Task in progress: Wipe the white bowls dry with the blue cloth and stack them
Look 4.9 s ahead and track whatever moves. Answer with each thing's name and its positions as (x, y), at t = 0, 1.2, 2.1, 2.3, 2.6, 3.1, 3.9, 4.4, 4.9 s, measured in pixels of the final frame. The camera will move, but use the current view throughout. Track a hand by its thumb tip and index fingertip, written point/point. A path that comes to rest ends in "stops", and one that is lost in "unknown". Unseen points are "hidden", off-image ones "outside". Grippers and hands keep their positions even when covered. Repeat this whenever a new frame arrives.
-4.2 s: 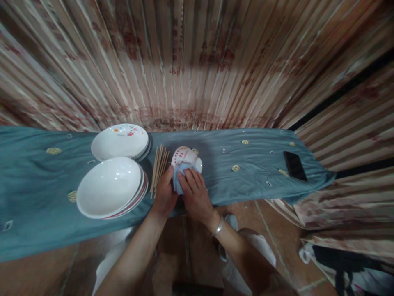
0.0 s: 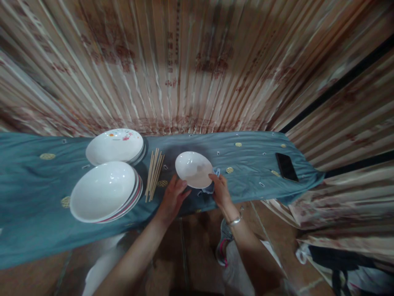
white bowl with red flower pattern: (194, 169) (192, 176) stops
blue cloth: (209, 187) (197, 178) (184, 178) (189, 186) (193, 190) (186, 175) (194, 186) (189, 165) (181, 169)
right hand: (208, 175)/(207, 173) (201, 183)/(194, 177) (188, 184)/(182, 179) (192, 188)/(187, 188) (197, 191)/(189, 193) (190, 180)/(182, 171) (197, 187)/(193, 187) (191, 170)/(187, 161) (184, 175)/(177, 168)

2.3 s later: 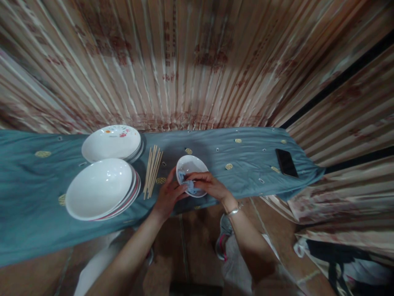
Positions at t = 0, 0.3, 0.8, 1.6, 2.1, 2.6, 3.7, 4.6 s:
blue cloth: (188, 183) (192, 187) (185, 172) (193, 183) (188, 162) (180, 166) (195, 187) (184, 162)
right hand: (191, 185)/(185, 185) (196, 187)/(188, 190) (189, 177)/(181, 167) (196, 183)/(192, 184) (190, 167)/(186, 157) (182, 172)/(175, 164) (198, 186)/(195, 192) (187, 169)/(181, 161)

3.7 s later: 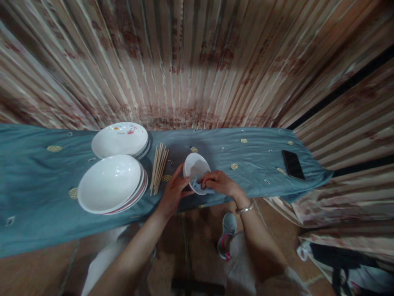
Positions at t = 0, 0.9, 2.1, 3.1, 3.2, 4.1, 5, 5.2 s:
blue cloth: (200, 185) (190, 160) (204, 175) (194, 169) (196, 169) (199, 184) (198, 166) (200, 168)
right hand: (204, 184)/(201, 190) (194, 167)/(188, 159) (208, 182)/(200, 180) (197, 182)/(188, 167) (201, 181)/(191, 171) (199, 181)/(190, 178) (204, 172)/(198, 161) (208, 175)/(201, 167)

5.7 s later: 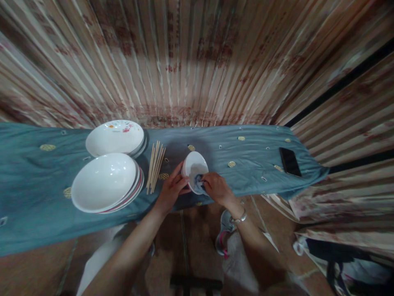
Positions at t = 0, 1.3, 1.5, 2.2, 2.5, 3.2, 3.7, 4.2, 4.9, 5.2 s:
blue cloth: (200, 183) (193, 168) (195, 177) (189, 167) (191, 169) (197, 187) (192, 162) (197, 159) (201, 196) (190, 192)
right hand: (205, 182)/(200, 184) (197, 177)/(191, 169) (200, 181)/(192, 179) (191, 179)/(184, 166) (196, 178)/(189, 168) (196, 185)/(187, 184) (193, 172)/(189, 157) (202, 169)/(198, 158) (199, 190)/(194, 189) (190, 186)/(187, 182)

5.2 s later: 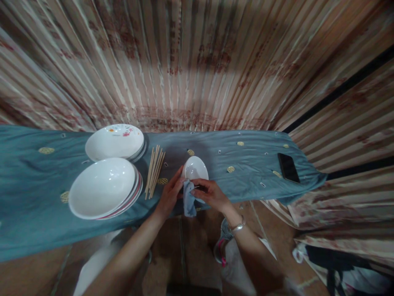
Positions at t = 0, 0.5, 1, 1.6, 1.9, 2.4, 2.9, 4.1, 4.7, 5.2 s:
white bowl with red flower pattern: (196, 176) (196, 178) (199, 177) (197, 161) (204, 159) (219, 145) (223, 140) stops
blue cloth: (189, 198) (193, 174) (218, 161) (218, 185) (217, 183) (219, 168) (220, 162) (141, 212) (138, 215) (131, 215)
left hand: (185, 177)/(183, 168) (189, 181)/(187, 168) (197, 185)/(187, 167) (195, 170)/(184, 158) (201, 166)/(190, 155) (215, 161)/(208, 150) (218, 167)/(215, 158) (74, 178)/(56, 166) (86, 187)/(85, 179) (85, 187)/(83, 180)
right hand: (190, 192)/(186, 188) (192, 170)/(193, 176) (219, 158)/(212, 160) (213, 168)/(211, 172) (214, 167)/(211, 170) (223, 156)/(222, 156) (226, 150)/(225, 151) (126, 197)/(132, 170) (121, 200)/(132, 171) (113, 197)/(125, 170)

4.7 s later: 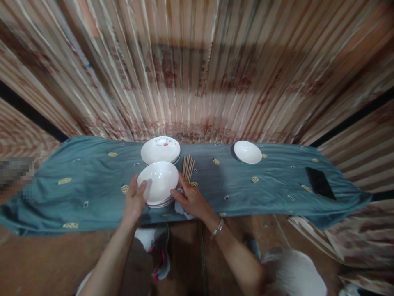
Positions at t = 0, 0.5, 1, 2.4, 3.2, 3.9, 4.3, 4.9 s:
blue cloth: (181, 206) (177, 204) (185, 194) (230, 177) (225, 182) (222, 176) (230, 170) (238, 177)
white bowl with red flower pattern: (158, 182) (156, 182) (160, 173) (224, 180) (226, 183) stops
left hand: (147, 179)/(142, 174) (146, 179)/(142, 175) (149, 180)/(135, 163) (224, 187)/(214, 177) (223, 186)/(213, 177) (224, 185)/(215, 174) (226, 188)/(216, 175) (227, 188)/(217, 176)
right hand: (171, 191)/(176, 170) (167, 188)/(172, 169) (182, 180)/(182, 163) (233, 183)/(233, 173) (229, 189)/(221, 184) (226, 185)/(220, 173) (233, 183)/(227, 169) (239, 189)/(231, 183)

